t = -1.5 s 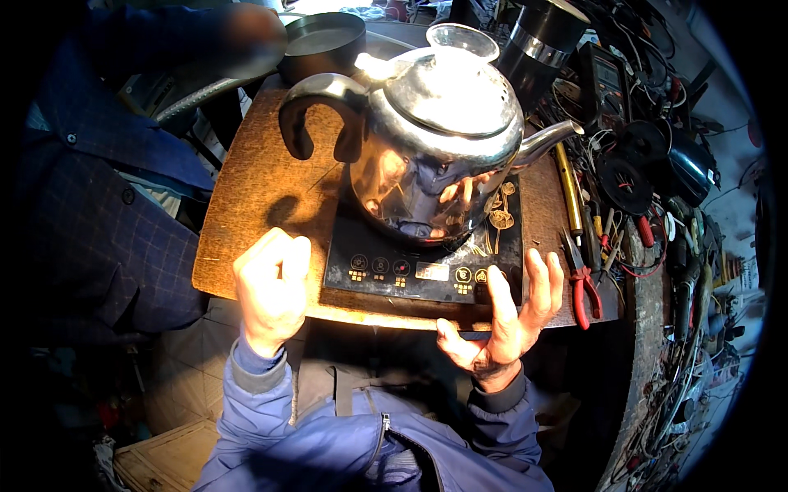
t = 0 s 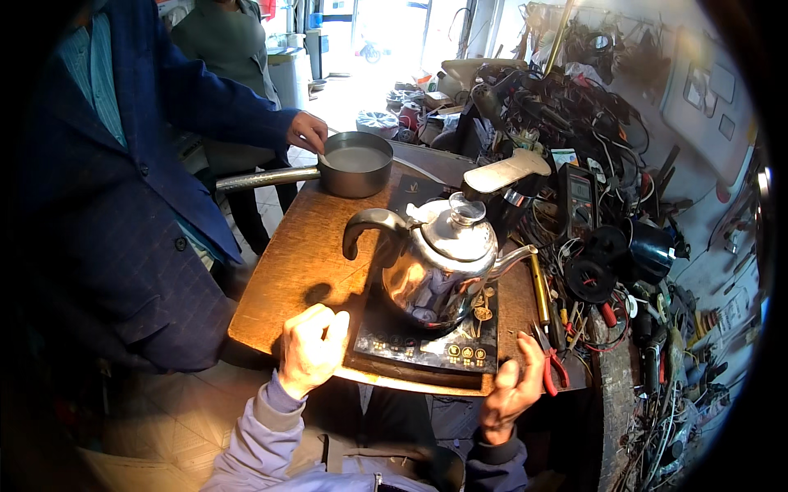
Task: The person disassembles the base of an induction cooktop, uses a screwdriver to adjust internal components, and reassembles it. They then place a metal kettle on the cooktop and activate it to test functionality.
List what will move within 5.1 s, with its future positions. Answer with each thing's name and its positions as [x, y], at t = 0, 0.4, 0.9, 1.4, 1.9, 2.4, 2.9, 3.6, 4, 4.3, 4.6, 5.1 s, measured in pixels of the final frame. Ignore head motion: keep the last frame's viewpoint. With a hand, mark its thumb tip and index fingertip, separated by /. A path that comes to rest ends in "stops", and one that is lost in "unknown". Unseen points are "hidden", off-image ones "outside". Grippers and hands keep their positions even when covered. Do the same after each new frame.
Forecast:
right hand: [506, 361]/[520, 339] [545, 337]/[532, 355] [541, 337]/[529, 357] [542, 337]/[529, 356] [543, 339]/[530, 356] [541, 339]/[528, 357] [540, 340]/[529, 360] stops

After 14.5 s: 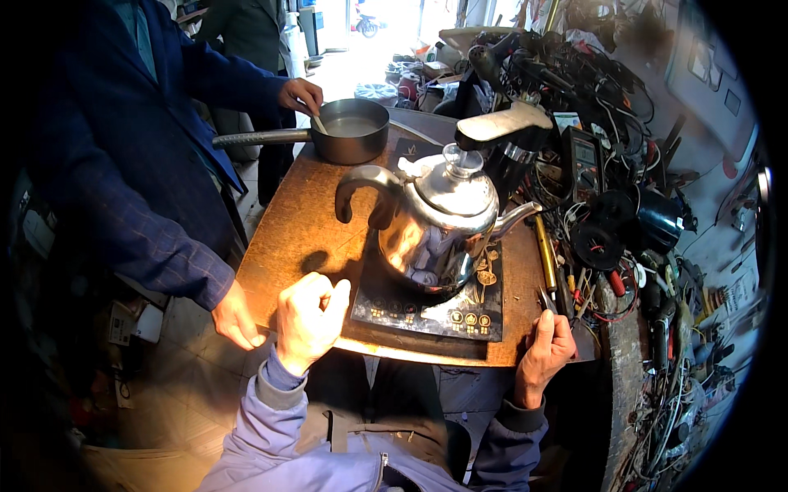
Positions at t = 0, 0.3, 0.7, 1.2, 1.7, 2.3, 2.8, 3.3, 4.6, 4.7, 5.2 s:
left hand: [342, 284]/[323, 306] [344, 286]/[324, 306] [345, 285]/[325, 306] [345, 286]/[324, 306] [349, 286]/[331, 304] [351, 284]/[334, 302] [348, 284]/[335, 299] [352, 284]/[337, 299] [373, 330]/[332, 328] [372, 330]/[331, 328] [345, 302]/[331, 316]

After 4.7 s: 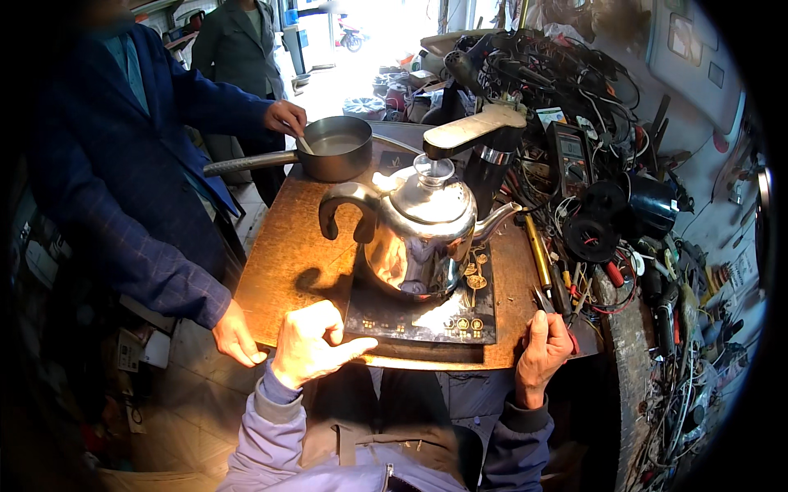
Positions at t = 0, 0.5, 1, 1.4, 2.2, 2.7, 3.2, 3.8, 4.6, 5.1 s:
left hand: [368, 341]/[327, 342] [338, 315]/[327, 329] [360, 399]/[345, 405] [356, 399]/[342, 399] [352, 394]/[323, 364] stops
right hand: [539, 311]/[531, 331] [544, 309]/[536, 331] [536, 307]/[530, 328] [538, 307]/[530, 327] [532, 309]/[524, 327] [514, 303]/[521, 292] [497, 305]/[503, 296] [513, 291]/[509, 284] [524, 284]/[528, 283] [524, 280]/[528, 289]

